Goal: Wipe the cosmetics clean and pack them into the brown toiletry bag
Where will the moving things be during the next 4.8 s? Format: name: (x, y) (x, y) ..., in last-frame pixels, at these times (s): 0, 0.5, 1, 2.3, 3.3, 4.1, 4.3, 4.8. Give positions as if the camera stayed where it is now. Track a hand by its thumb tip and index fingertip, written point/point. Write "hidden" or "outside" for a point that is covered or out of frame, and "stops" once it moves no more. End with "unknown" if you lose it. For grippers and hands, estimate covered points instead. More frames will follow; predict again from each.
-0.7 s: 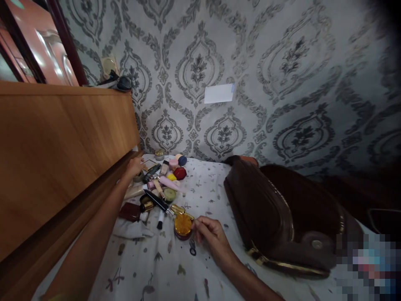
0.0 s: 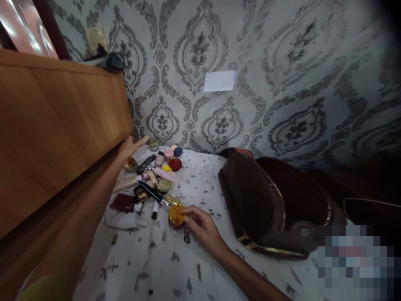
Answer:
red jar with rose-gold lid: (175, 165) (175, 165) (190, 158) (214, 148) (229, 171) (229, 171) (229, 171) (212, 181)
blue-lidded jar: (178, 151) (178, 151) (178, 151) (178, 151) (179, 151) (173, 152) (172, 152) (170, 154)
small yellow container: (166, 168) (166, 168) (182, 172) hidden (180, 170) stops
pale pink tube: (164, 175) (164, 175) (178, 183) hidden (177, 183) stops
right hand: (182, 218)/(180, 217) (177, 229)/(174, 210) (177, 230)/(174, 211) (211, 200)/(200, 200) stops

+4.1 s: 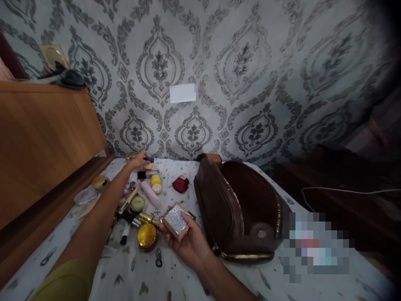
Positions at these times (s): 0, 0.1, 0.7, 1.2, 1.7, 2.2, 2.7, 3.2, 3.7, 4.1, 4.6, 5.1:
glittery gold square compact: (175, 222) (174, 221) (175, 223) (175, 222) (172, 224) (168, 238) (174, 244) (170, 253) (171, 251) (170, 259) (178, 253) (173, 264)
white wet wipe: (85, 258) (85, 258) (85, 258) (85, 258) (85, 258) (85, 258) (85, 258) (85, 258) (87, 259) (86, 215) (161, 232) (159, 245)
red jar with rose-gold lid: (180, 184) (180, 184) (174, 191) (170, 200) (169, 196) stops
right hand: (178, 211)/(168, 211) (178, 211)/(168, 211) (177, 211)/(168, 212) (177, 212)/(169, 213) (173, 217)/(166, 211) (167, 229)/(164, 222) (172, 238)/(166, 224) (171, 243)/(164, 230) (184, 230)/(165, 230) (176, 237)/(162, 234) (182, 231)/(169, 231) (173, 251)/(163, 237)

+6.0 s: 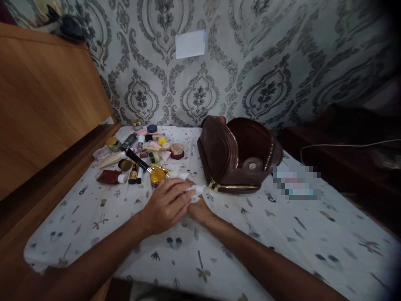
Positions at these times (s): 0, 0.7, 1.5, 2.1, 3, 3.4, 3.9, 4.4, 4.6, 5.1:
glittery gold square compact: hidden (179, 184) (185, 172) (175, 172) (178, 176) (177, 176) (179, 166) (178, 185) (174, 182) (177, 180)
white wet wipe: (195, 192) (166, 176) (166, 175) (159, 167) (167, 170) (169, 167) (182, 176) (174, 171) (170, 174) (168, 176)
left hand: (187, 200)/(199, 191) (166, 171)/(171, 174) (168, 172)/(169, 173) (159, 165)/(159, 164) (165, 171)/(168, 167) (165, 172)/(170, 166) (175, 184)/(184, 177) (168, 177)/(177, 171) (164, 172)/(172, 169) (167, 172)/(171, 169)
right hand: (174, 192)/(176, 192) (174, 186)/(171, 173) (201, 162)/(179, 167) (180, 177)/(180, 171) (181, 174)/(184, 173) (178, 176)/(180, 166) (186, 170)/(187, 164) (178, 183)/(175, 172) (173, 190)/(170, 171) (184, 179)/(177, 174)

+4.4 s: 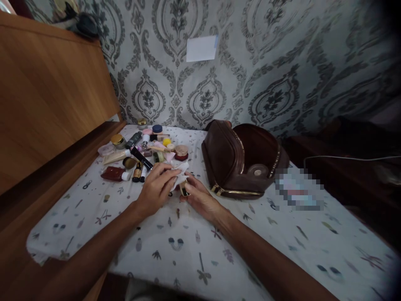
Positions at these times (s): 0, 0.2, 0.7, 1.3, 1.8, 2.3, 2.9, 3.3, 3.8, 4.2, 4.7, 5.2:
glittery gold square compact: (184, 186) (180, 183) (183, 180) (181, 181) (187, 173) (190, 175) (184, 178) (190, 175) (186, 177) (183, 181) (189, 185) (184, 192)
white wet wipe: (180, 172) (176, 174) (173, 176) (176, 172) (192, 192) (179, 180) (172, 176) (173, 184) (168, 184) (164, 175) (171, 178) (176, 179)
left hand: (174, 178)/(184, 172) (171, 172)/(179, 170) (172, 172)/(177, 170) (173, 175)/(178, 169) (182, 191)/(190, 196) (169, 178)/(176, 183) (172, 175)/(176, 173) (181, 177)/(174, 173) (176, 170)/(171, 166) (171, 169)/(170, 166) (173, 176)/(175, 169) (175, 181)/(183, 177)
right hand: (184, 184)/(181, 172) (179, 190)/(176, 171) (190, 180)/(183, 175) (187, 178)/(180, 178) (192, 168)/(187, 175) (198, 167)/(185, 170) (188, 177)/(183, 169) (180, 181)/(193, 163) (202, 167)/(193, 165) (193, 170)/(181, 167) (200, 174)/(186, 170) (192, 182)/(184, 175)

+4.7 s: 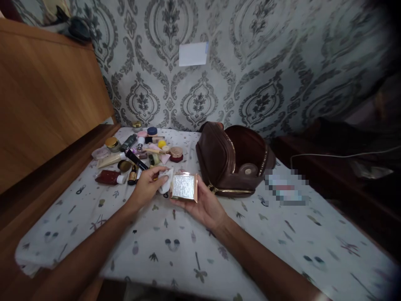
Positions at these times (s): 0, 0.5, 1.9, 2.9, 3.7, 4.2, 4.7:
glittery gold square compact: (184, 186) (179, 194) (189, 183) (187, 192) (187, 181) (186, 191) (184, 194)
white wet wipe: (166, 180) (171, 181) (172, 187) (183, 191) (171, 186) (172, 189) (168, 183)
left hand: (169, 177)/(170, 171) (171, 182)/(178, 179) (174, 184)/(178, 178) (180, 193)/(191, 189) (173, 180)/(176, 175) (174, 181)/(176, 175) (169, 176)/(173, 172)
right hand: (194, 175)/(181, 172) (187, 183)/(179, 177) (202, 172)/(186, 172) (188, 183)/(184, 174) (197, 175)/(190, 172) (190, 189)/(186, 182) (185, 184)/(182, 181)

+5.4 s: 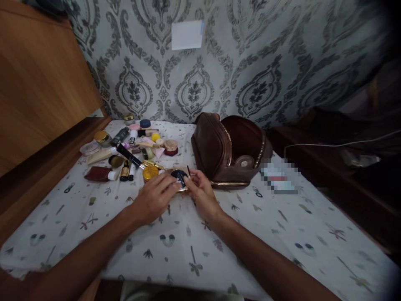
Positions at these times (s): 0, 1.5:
left hand: (174, 190)/(183, 187) (170, 194)/(168, 177)
right hand: (183, 176)/(187, 171) (177, 194)/(172, 177)

